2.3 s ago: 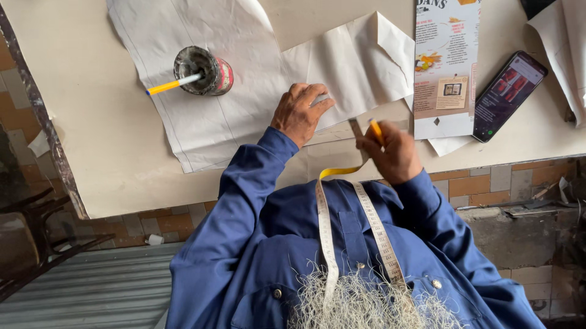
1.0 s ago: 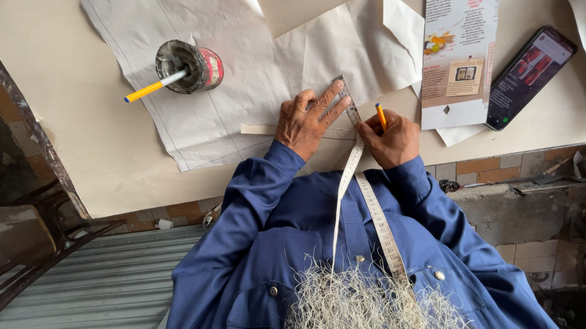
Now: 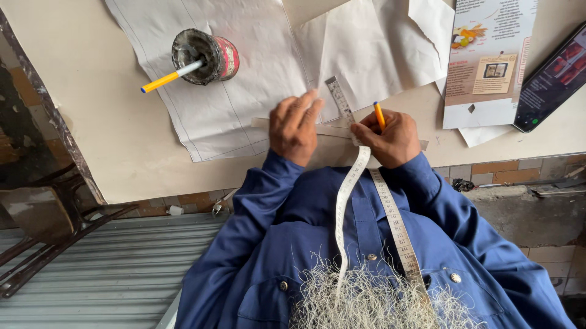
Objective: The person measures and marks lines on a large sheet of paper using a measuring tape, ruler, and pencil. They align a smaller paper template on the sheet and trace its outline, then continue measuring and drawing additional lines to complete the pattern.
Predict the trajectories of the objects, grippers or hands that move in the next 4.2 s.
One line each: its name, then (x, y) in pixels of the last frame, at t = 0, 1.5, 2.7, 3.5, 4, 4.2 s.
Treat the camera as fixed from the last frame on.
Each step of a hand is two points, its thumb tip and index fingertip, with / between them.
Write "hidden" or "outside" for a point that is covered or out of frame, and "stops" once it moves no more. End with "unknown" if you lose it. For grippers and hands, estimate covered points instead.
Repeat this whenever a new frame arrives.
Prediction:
yellow ballpoint pen: (379, 117) (414, 99) (413, 100) (397, 43) outside outside
white and yellow measuring tape: (350, 183) (360, 168) (375, 148) (366, 151) (358, 154) (352, 165)
printed cereal-box cardboard strip: (490, 41) (490, 41) (490, 41) (490, 41) (490, 41) outside
left hand: (313, 112)/(321, 98) (319, 118)/(329, 89) (333, 96)/(373, 74) (339, 98)/(371, 77) (352, 118)/(372, 107) (356, 127)/(369, 124)
right hand: (355, 126)/(361, 132) (383, 109)/(386, 115) (393, 101)/(392, 110) (383, 34)/(385, 46) (488, 3)/outside (471, 17)/outside

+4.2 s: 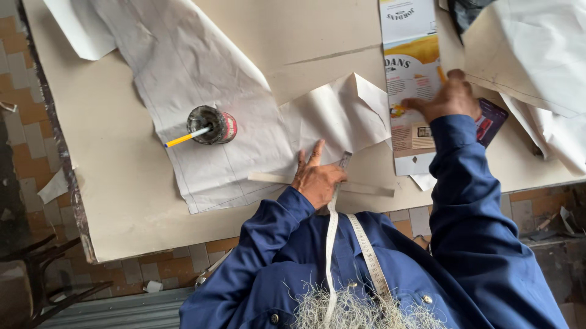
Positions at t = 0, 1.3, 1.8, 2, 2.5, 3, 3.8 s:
yellow ballpoint pen: (442, 76) (393, 96) (393, 98) (393, 98) (391, 99) (390, 99) (405, 108)
printed cereal-box cardboard strip: (411, 58) (398, 65) (401, 66) (405, 66) (403, 69) (403, 70) (397, 72)
thin metal ruler: (321, 185) (334, 192) stops
left hand: (334, 182)/(344, 180) (283, 139)/(279, 124) (292, 140)/(283, 119) (293, 139)/(284, 116) (292, 140)/(284, 117) (292, 139)/(285, 115) (289, 138)/(301, 117)
right hand: (410, 103)/(449, 82) (361, 99)/(364, 94) (362, 101)/(368, 95) (363, 102)/(366, 98) (361, 104)/(367, 102) (362, 103)/(367, 103) (389, 106)/(389, 113)

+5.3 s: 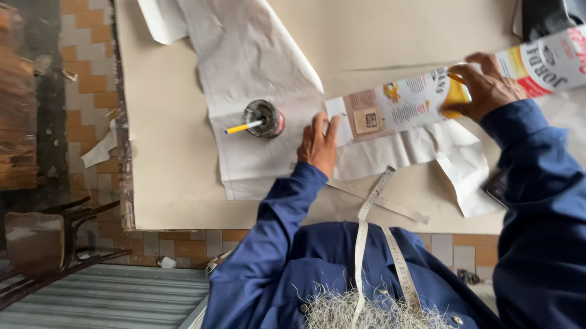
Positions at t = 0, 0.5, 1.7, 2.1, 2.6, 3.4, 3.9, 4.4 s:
yellow ballpoint pen: (457, 79) (536, 21) outside (320, 22) outside outside outside (573, 186)
printed cereal-box cardboard strip: (457, 90) (491, 53) hidden hidden hidden hidden hidden hidden
small white paper template: (165, 20) (165, 20) (165, 20) (165, 20) (165, 20) (305, 21) (499, 22) (474, 173)
left hand: (328, 140)/(337, 117) (325, 148)/(325, 133) (346, 155)/(334, 137) (341, 148)/(328, 126) (335, 140)/(323, 121) (337, 141)/(325, 120) (349, 149)/(331, 123) (354, 68)/(310, 62)
right hand: (445, 112)/(453, 72) (527, 34)/(549, 24) outside/(535, 2) (315, 30)/(311, 33) outside outside (528, 88)/(560, 31) (511, 188)/(537, 146)

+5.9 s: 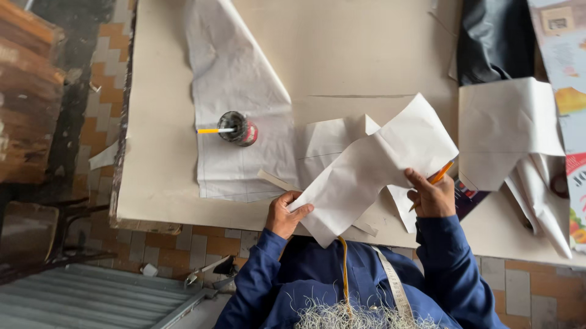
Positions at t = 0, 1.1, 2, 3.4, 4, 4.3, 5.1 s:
yellow ballpoint pen: (435, 180) (434, 139) (391, 44) (341, 43) (334, 85) (358, 90) (360, 123)
small white paper template: (375, 166) (371, 132) (336, 69) (307, 66) (309, 50) (323, 39) (321, 104)
thin metal ruler: (316, 202) (314, 196) (311, 183) stops
left hand: (312, 207)/(307, 201) (290, 194)/(286, 172) (278, 103)/(291, 99) (308, 21)/(321, 19) outside (282, 0)/outside (293, 67)/(301, 33)
right hand: (407, 173)/(410, 169) (402, 124)/(423, 115) (351, 57)/(370, 21) (319, 57)/(327, 45) (314, 88)/(323, 73) (331, 103)/(334, 96) (332, 128)/(341, 128)

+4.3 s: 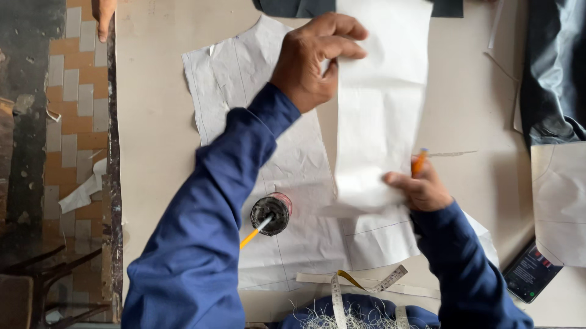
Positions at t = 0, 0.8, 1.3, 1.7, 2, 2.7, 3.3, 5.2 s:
yellow ballpoint pen: (418, 164) (416, 197) (420, 207) (425, 211) (420, 210) (414, 210) (407, 213) (384, 240)
small white paper template: (378, 105) (361, 161) (362, 168) (367, 170) (367, 165) (362, 161) (361, 158) (361, 164)
left hand: (332, 65)/(358, 58) (325, 118)/(333, 75) (326, 120)/(339, 85) (327, 117)/(335, 77) (327, 116)/(336, 75) (325, 122)/(332, 78) (324, 135)/(333, 79) unknown
right hand: (387, 180)/(381, 161) (384, 204)/(388, 195) (388, 215)/(398, 207) (393, 215)/(402, 205) (392, 216)/(408, 202) (386, 216)/(406, 203) (385, 224)/(412, 186) (392, 250)/(374, 223)

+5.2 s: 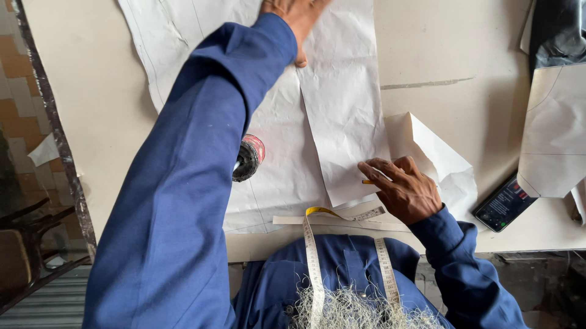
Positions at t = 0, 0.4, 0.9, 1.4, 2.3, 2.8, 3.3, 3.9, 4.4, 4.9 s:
yellow ballpoint pen: (370, 182) (368, 188) (390, 176) (382, 153) (377, 180) (402, 200) (455, 214) (418, 200) (421, 215) (373, 209)
small white paper template: (345, 99) (350, 106) (348, 102) (351, 103) (346, 113) (350, 116) (359, 115) (359, 115) (359, 115) (354, 112)
right hand: (378, 191)/(359, 165) (385, 199)/(358, 175) (378, 180)/(379, 174) (369, 169)/(373, 150) (375, 186)/(368, 178) (407, 204)/(394, 184) (478, 209)/(432, 191) (411, 187)/(410, 186) (410, 193)/(409, 190) (357, 198)/(357, 196)

